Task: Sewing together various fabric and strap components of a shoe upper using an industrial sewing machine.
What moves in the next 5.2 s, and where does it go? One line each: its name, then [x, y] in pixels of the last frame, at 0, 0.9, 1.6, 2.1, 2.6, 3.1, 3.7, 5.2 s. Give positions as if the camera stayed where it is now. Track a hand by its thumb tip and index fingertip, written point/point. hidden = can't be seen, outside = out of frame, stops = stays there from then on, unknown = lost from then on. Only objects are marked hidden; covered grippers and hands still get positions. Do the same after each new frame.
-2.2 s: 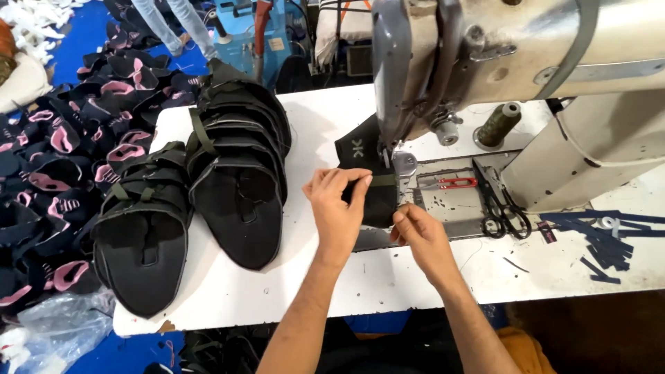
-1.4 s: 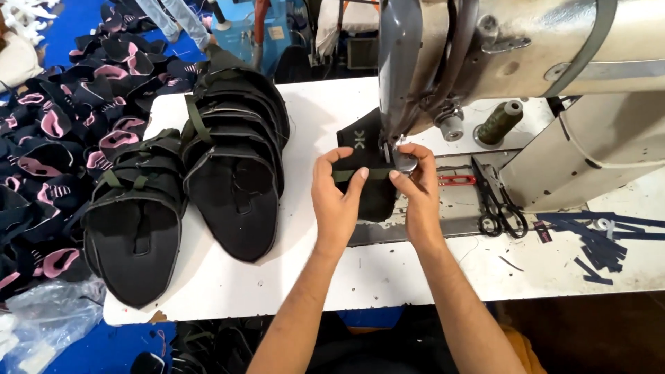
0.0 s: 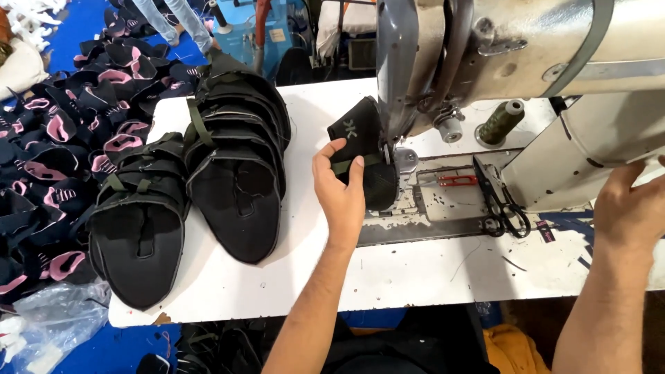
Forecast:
black shoe upper with green strap: [368, 158] [368, 164] [400, 183] [393, 183] [392, 175] [391, 174] [394, 183] [388, 182]
left hand: [358, 159]/[343, 144] [360, 120]/[343, 90] [385, 193]/[386, 166] [387, 207]/[394, 198] [389, 189]/[395, 180] [385, 197]/[390, 188] [385, 182]/[390, 174] [377, 158]/[370, 145]
right hand: [637, 172]/[645, 160] [496, 205]/[498, 204] [411, 175]/[424, 159] [411, 172]/[423, 160] [409, 152]/[418, 143] [405, 149]/[414, 139] [473, 139]/[476, 119] [409, 150]/[401, 149]

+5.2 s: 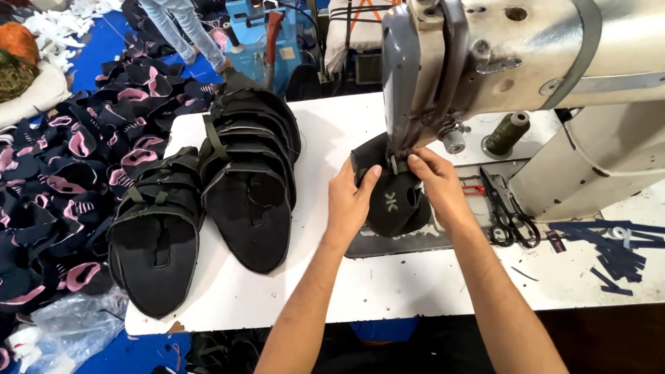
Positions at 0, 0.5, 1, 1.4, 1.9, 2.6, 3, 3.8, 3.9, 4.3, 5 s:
black shoe upper with green strap: [391, 189] [389, 190] [388, 175] [400, 180] [395, 181] [387, 155] [381, 151] stops
black shoe upper with green strap: [248, 213] [248, 213] [248, 213] [248, 213] [248, 213] [248, 213] [248, 213] [320, 232] [318, 233] [337, 244] [338, 252]
left hand: [379, 166]/[373, 153] [377, 169]/[370, 156] [346, 161]/[345, 148] [377, 202]/[385, 198] [382, 199]/[385, 198] [379, 170]/[378, 172] [293, 220]/[251, 209] [291, 256]/[282, 238] [291, 259]/[284, 243] [306, 262]/[294, 241] [242, 247]/[254, 226]
right hand: [411, 158]/[403, 157] [411, 158]/[400, 156] [424, 194]/[421, 176] [431, 203]/[439, 175] [421, 210]/[402, 198] [633, 185]/[647, 161] [599, 232]/[608, 214] [401, 271]/[404, 243] [399, 272]/[400, 249] [382, 271]/[391, 240] [384, 269]/[392, 239]

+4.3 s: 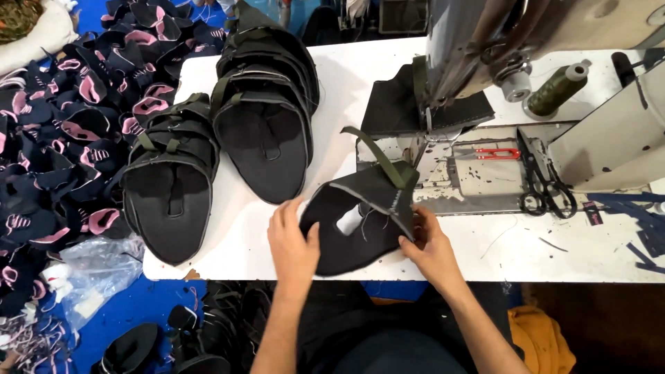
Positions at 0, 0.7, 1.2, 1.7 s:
black shoe upper with green strap: [359, 214] [358, 221] [358, 218] [377, 211]
left hand: [322, 228]/[309, 206] [253, 210]/[266, 188] [410, 237]/[404, 236] [394, 233]/[389, 222]
right hand: [401, 241]/[413, 208] [403, 239]/[414, 207] [427, 252]/[433, 221] [468, 238]/[466, 241]

